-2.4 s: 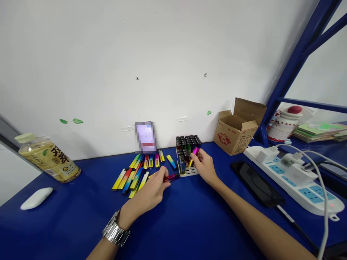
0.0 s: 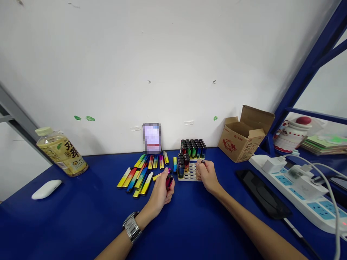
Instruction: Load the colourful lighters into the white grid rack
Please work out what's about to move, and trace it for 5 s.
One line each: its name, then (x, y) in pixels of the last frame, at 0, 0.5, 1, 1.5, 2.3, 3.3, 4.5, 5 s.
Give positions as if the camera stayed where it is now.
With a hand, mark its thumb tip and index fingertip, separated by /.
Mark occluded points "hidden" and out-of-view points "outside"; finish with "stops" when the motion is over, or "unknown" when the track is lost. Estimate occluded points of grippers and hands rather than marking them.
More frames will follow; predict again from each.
pink and yellow lighter: (203, 164) (195, 171) (187, 168) hidden hidden hidden hidden hidden
magenta gradient lighter: (169, 181) (169, 181) (171, 182) (181, 173) (187, 171) (181, 173) stops
blue and yellow lighter: (175, 164) (175, 164) (175, 164) (175, 164) (175, 164) (173, 165) (194, 158) (194, 155)
purple and yellow lighter: (157, 176) (157, 176) (157, 176) (157, 176) (170, 175) (162, 165) (164, 169) (163, 171)
left hand: (169, 166)/(171, 187) (169, 166)/(172, 188) (169, 164)/(176, 187) (177, 174)/(176, 173) (167, 179)/(169, 179) (168, 164)/(163, 171) (163, 159)/(168, 174) (162, 162)/(166, 175)
right hand: (194, 161)/(201, 171) (188, 165)/(196, 172) (185, 165)/(194, 174) (174, 178)/(176, 177) (187, 170)/(190, 171) (193, 165)/(192, 162) (190, 157)/(189, 161) (190, 157)/(189, 158)

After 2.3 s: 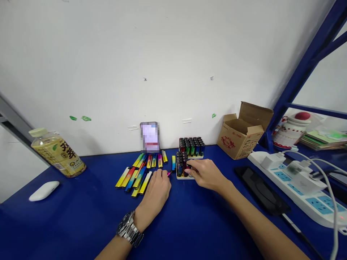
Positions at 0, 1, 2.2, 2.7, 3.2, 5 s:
magenta gradient lighter: (185, 170) (179, 172) stops
blue and yellow lighter: (173, 163) (171, 163) (192, 156) (192, 153) (194, 161) (196, 163)
purple and yellow lighter: (168, 174) (159, 164) (162, 168) (161, 170) stops
left hand: (166, 177)/(168, 178) (166, 163)/(161, 169) (161, 158)/(166, 173) (160, 161)/(164, 174) (159, 161)/(162, 175) (162, 159)/(166, 176)
right hand: (185, 168)/(189, 169) (191, 163)/(190, 160) (188, 155)/(187, 159) (188, 155)/(188, 156) (186, 159)/(185, 161) (196, 155)/(196, 168)

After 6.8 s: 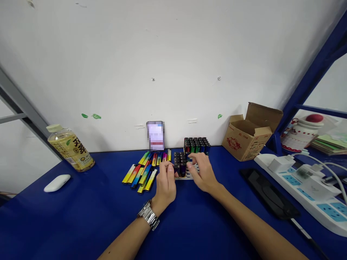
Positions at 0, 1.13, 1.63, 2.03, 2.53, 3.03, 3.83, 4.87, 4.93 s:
purple and yellow lighter: (175, 169) (188, 158) stops
blue and yellow lighter: hidden hidden (164, 154) (181, 169) (205, 155) (203, 158) (202, 164) (196, 159) (196, 158)
yellow gradient lighter: (150, 181) (150, 181) (150, 181) (150, 181) (154, 173) (157, 170) (164, 167) stops
left hand: (170, 166)/(173, 166) (159, 176)/(164, 164) (168, 165)/(171, 157) (180, 171)/(184, 164) (160, 175)/(161, 173) unknown
right hand: (189, 163)/(186, 157) (190, 161)/(189, 161) (191, 162)/(191, 166) (184, 173)/(188, 177) (199, 158)/(201, 160) (199, 163)/(196, 164) (193, 161)/(201, 170) (197, 157)/(191, 162) (195, 158)/(191, 161)

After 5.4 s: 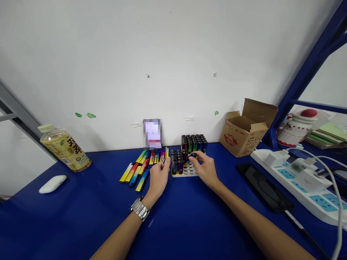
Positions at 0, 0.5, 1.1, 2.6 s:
yellow gradient lighter: (163, 163) (177, 161) (195, 159) (188, 163)
right hand: (189, 156)/(190, 159) (189, 157)/(189, 160) (201, 155)/(197, 156) (187, 162)/(190, 165)

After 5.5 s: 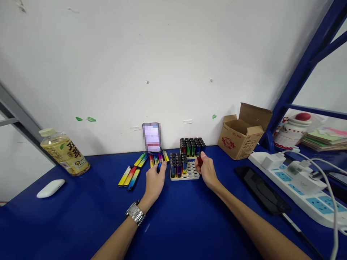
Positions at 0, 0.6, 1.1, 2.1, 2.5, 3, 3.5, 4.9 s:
red gradient lighter: (200, 160) (188, 169) stops
blue and yellow lighter: (159, 167) (159, 166) (163, 172) (195, 152) (195, 154) (190, 156) stops
red and yellow lighter: (152, 161) (152, 161) (152, 161) (152, 161) (152, 161) (151, 163) (150, 165) (203, 155)
pink and yellow lighter: (160, 158) (160, 158) (160, 158) (162, 156) (162, 162) (165, 167) stops
left hand: (165, 160)/(162, 174) (165, 160)/(162, 174) (172, 166)/(162, 164) (164, 166)/(164, 155) (164, 169)/(163, 165) (160, 169)/(158, 169) (155, 170)/(154, 169) (159, 156)/(154, 168)
right hand: (198, 152)/(195, 163) (191, 160)/(189, 166) (186, 169)/(185, 161) (201, 152)/(200, 150) (197, 156)/(192, 155) (192, 158)/(188, 157) (191, 160)/(188, 157) (198, 160)/(200, 161)

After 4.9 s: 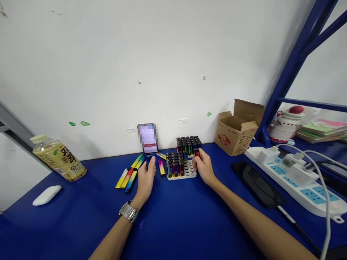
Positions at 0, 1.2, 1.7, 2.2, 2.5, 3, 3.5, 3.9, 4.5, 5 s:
red and yellow lighter: (197, 154) (196, 161) (193, 160) (190, 160) (189, 160) (187, 162) hidden hidden hidden hidden
blue and yellow lighter: (149, 162) hidden hidden (150, 166) (152, 167) (159, 165) (184, 157) (193, 154) (189, 157) (187, 161)
right hand: (194, 159)/(196, 159) (196, 151)/(196, 166) unknown

